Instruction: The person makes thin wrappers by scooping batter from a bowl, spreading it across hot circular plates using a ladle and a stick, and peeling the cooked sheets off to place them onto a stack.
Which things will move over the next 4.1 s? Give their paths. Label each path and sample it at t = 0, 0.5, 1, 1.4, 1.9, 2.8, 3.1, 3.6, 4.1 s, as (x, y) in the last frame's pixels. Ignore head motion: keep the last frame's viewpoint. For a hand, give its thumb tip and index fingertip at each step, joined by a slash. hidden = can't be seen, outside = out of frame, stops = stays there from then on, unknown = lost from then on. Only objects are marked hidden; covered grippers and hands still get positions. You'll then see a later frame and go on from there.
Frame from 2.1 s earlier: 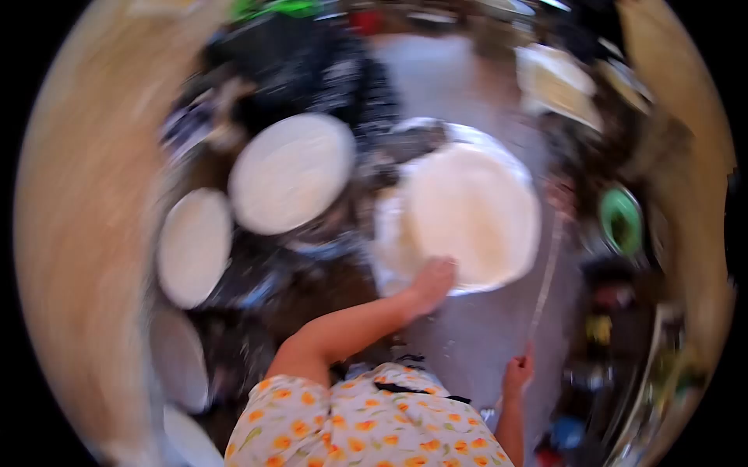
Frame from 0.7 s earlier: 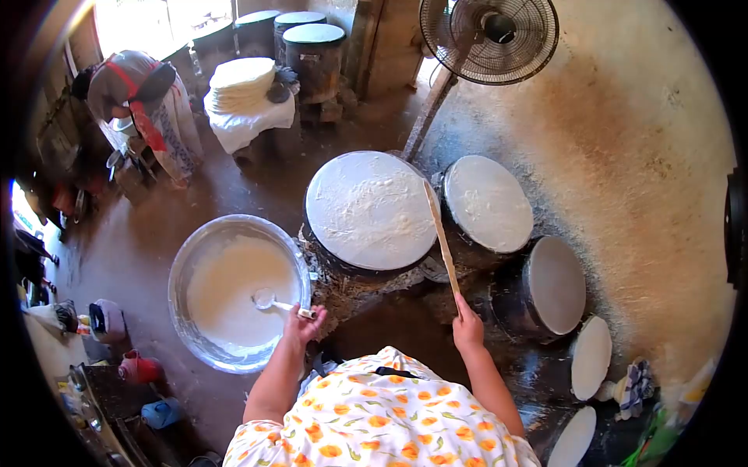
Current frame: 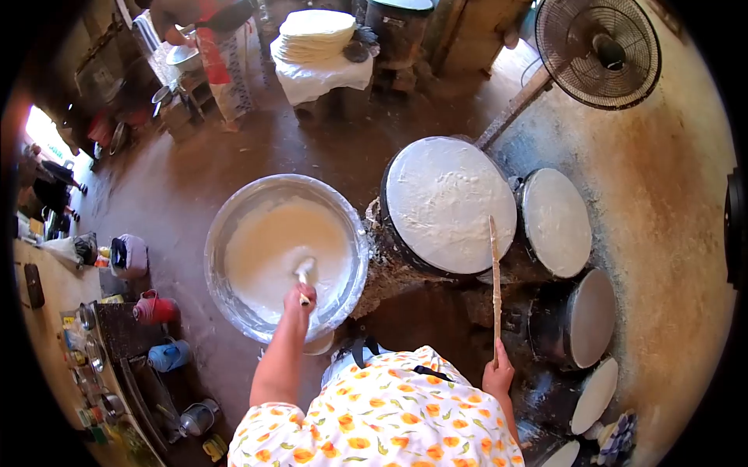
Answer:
long wooden spreading stick: (497, 286) (501, 279) (487, 260) (458, 244) (442, 263) (606, 352) (587, 368) (593, 363) (609, 332)
metal ladle with wooden handle: (304, 280) (277, 240) (158, 274) (261, 326) (273, 281) (625, 332) (607, 329) (641, 302) (626, 296)
left hand: (301, 283)/(299, 287) (272, 254)/(278, 255) (187, 363)/(189, 329) (253, 359)/(271, 350) (270, 313)/(276, 308) (610, 345)/(611, 347) (591, 334)/(598, 328) (625, 302)/(635, 297) (616, 300)/(615, 302)
right hand: (495, 362)/(500, 341) (500, 359)/(505, 338) (502, 336)/(503, 316) (492, 306)/(487, 285) (480, 335)/(472, 314) (572, 396)/(590, 384) (555, 408)/(570, 396) (559, 404)/(573, 394) (584, 361)/(595, 351)

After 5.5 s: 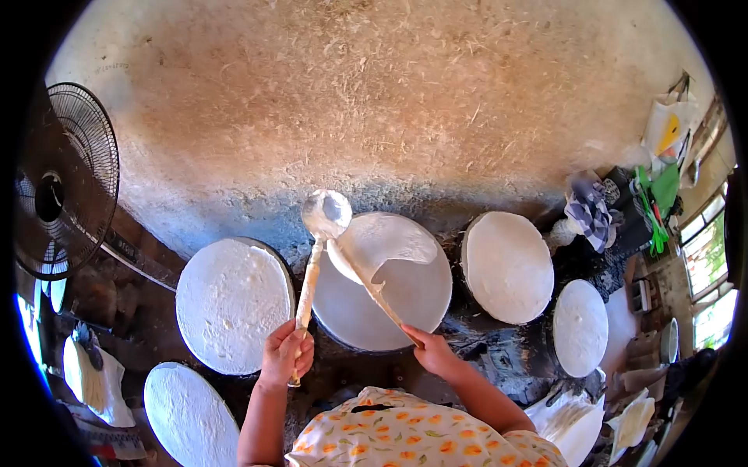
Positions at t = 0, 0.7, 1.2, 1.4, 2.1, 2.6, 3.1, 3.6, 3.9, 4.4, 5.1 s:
long wooden spreading stick: (374, 292) (386, 279) (385, 265) (387, 312) (378, 298) (399, 310) (378, 348) (381, 361) (430, 344) (436, 344) (428, 256)
metal ladle with wooden handle: (311, 280) (307, 300) (300, 313) (299, 329) (323, 341) (335, 356) (292, 390) (280, 406) (294, 400) (312, 375) (332, 350)
left hand: (300, 330)/(309, 326) (306, 350)/(313, 352) (308, 367)/(314, 351) (312, 383)/(317, 368) (336, 386)/(340, 372) (345, 399)/(349, 386) (297, 430)/(304, 417) (283, 445)/(292, 437) (292, 440)/(301, 431) (312, 423)/(320, 413) (334, 400)/(339, 386)
right hand: (418, 347)/(405, 325) (437, 321)/(424, 302) (441, 310)/(423, 294) (461, 322)/(439, 314) (445, 313)/(426, 304) (462, 332)/(446, 320) (432, 393)/(418, 380) (420, 414)/(406, 399) (451, 406)/(446, 386) (465, 400)/(456, 387) (458, 311)/(452, 295)

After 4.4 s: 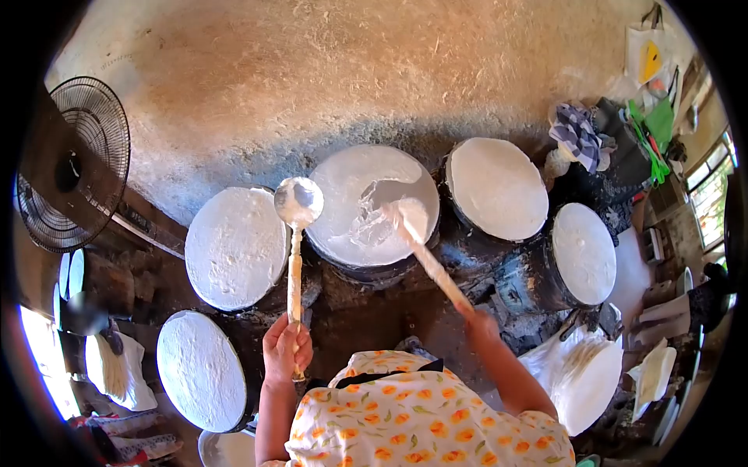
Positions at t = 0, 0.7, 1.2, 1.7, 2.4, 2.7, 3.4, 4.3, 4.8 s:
long wooden spreading stick: (430, 263) (412, 177) (396, 194) (393, 213) (392, 210) (399, 233) (369, 192) (345, 255) (287, 284)
metal ladle with wooden handle: (294, 271) (312, 243) (319, 245) (329, 250) (319, 248) (318, 243) (312, 279) (154, 368) outside
left hand: (294, 323)/(304, 314) (314, 293)/(321, 283) (321, 291)/(327, 283) (326, 293)/(332, 299) (320, 286)/(323, 296) (321, 278)/(324, 284) (309, 324)/(321, 313) (182, 414)/(180, 388) outside
right hand: (466, 323)/(456, 307) (449, 228)/(440, 213) (445, 246)/(434, 223) (440, 265)/(422, 244) (437, 250)/(421, 230) (462, 280)/(448, 259) (438, 275)/(423, 251) (408, 304)/(388, 281) (358, 312)/(330, 301)

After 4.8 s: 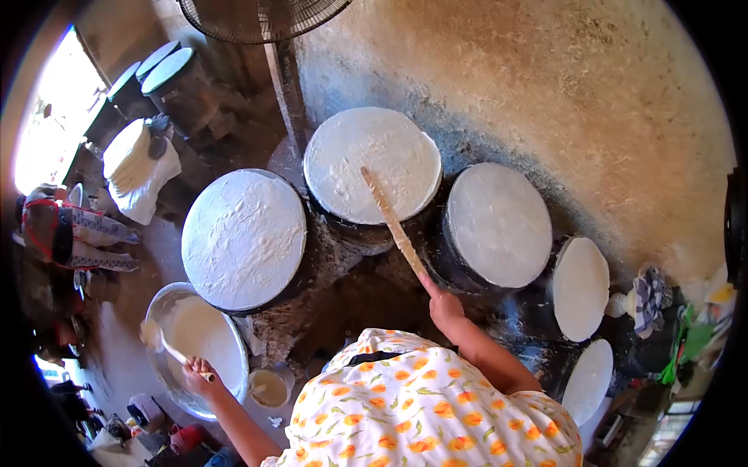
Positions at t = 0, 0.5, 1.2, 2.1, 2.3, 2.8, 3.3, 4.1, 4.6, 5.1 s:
long wooden spreading stick: (397, 231) (406, 266) (566, 347) (565, 379) (564, 387) (560, 399) (524, 460) outside (555, 406) (488, 320)
metal ladle with wooden handle: (178, 354) (226, 354) hidden hidden hidden hidden hidden hidden hidden (235, 361)
thin round white wrapper: (581, 288) (581, 288) (581, 288) (581, 288) (580, 290) (631, 323) (640, 429) outside outside hidden
left hand: (184, 360)/(187, 361) (228, 344)/(229, 350) (352, 301)/(356, 304) (560, 237)/(558, 225) (568, 240)/(563, 234) (621, 287)/(620, 286) (647, 413)/(646, 414) outside (503, 405)/(514, 395) (309, 377)/(311, 377)
right hand: (435, 298)/(424, 273) (438, 346)/(434, 320) (533, 391)/(550, 378) (520, 424)/(537, 414) (516, 427)/(534, 418) (513, 435)/(531, 428) outside outside (507, 449)/(522, 439) (479, 390)/(486, 371)

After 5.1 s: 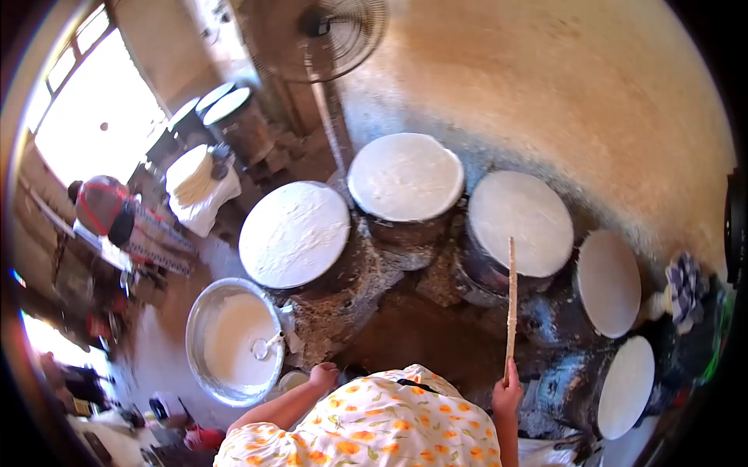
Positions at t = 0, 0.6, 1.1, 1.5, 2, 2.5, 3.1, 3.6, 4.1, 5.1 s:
long wooden spreading stick: (512, 306) (366, 260) (312, 265) (300, 272) (334, 268) (307, 260) (274, 252) (279, 276) (367, 255) (621, 332)
metal ladle with wooden handle: (271, 342) (254, 343) (252, 366) (226, 350) (175, 352) (151, 360) (160, 372) (179, 360) (260, 244) (647, 290)
left hand: (339, 366)/(341, 367) (270, 333)/(283, 329) (269, 360)/(267, 364) (239, 345)/(239, 347) (197, 364)/(198, 366) (179, 386)/(181, 382) (189, 403)/(189, 396) (208, 381)/(207, 379) (267, 295)/(267, 295) (614, 300)/(615, 300)
right hand: (505, 381)/(512, 359) (418, 319)/(403, 302) (364, 315)/(353, 301) (351, 322)/(337, 306) (390, 317)/(376, 302) (371, 300)/(352, 286) (326, 272)/(306, 265) (344, 308)/(318, 296) (416, 334)/(401, 313) (584, 383)/(601, 367)

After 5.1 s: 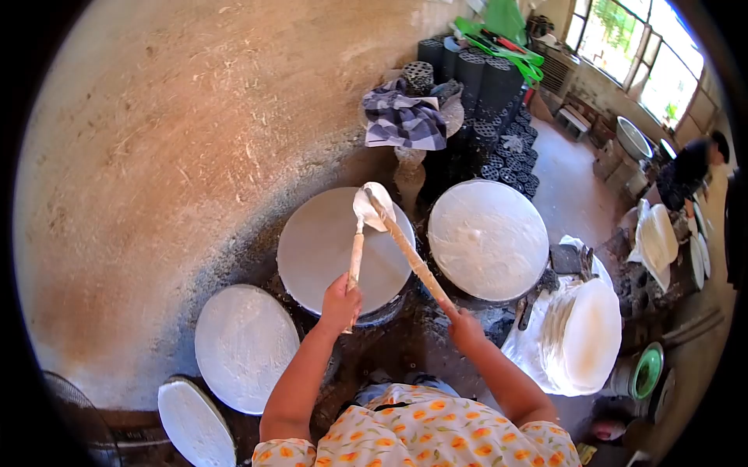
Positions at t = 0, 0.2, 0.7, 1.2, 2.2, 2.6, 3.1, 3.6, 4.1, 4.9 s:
long wooden spreading stick: (411, 255) (411, 268) (408, 258) (380, 239) (381, 225) (337, 257) (334, 260) (345, 246) (348, 248) (390, 241)
metal ladle with wooden handle: (356, 255) (338, 240) (279, 209) (283, 255) (262, 263) (239, 260) (243, 272) (237, 270) (259, 296) (270, 331)
left hand: (355, 289)/(357, 284) (324, 279)/(321, 259) (278, 263)/(271, 239) (281, 294)/(288, 287) (253, 309)/(261, 304) (242, 306)/(247, 312) (249, 318)/(254, 326) (242, 323)/(249, 308) (267, 342)/(275, 337) (282, 371)/(289, 360)
right hand: (453, 325)/(442, 300) (447, 337)/(436, 312) (437, 332)/(429, 306) (406, 300)/(399, 274) (403, 287)/(394, 261) (396, 304)/(378, 282) (400, 299)/(380, 283) (403, 279)/(381, 265) (404, 272)/(380, 261) (435, 276)/(415, 262)

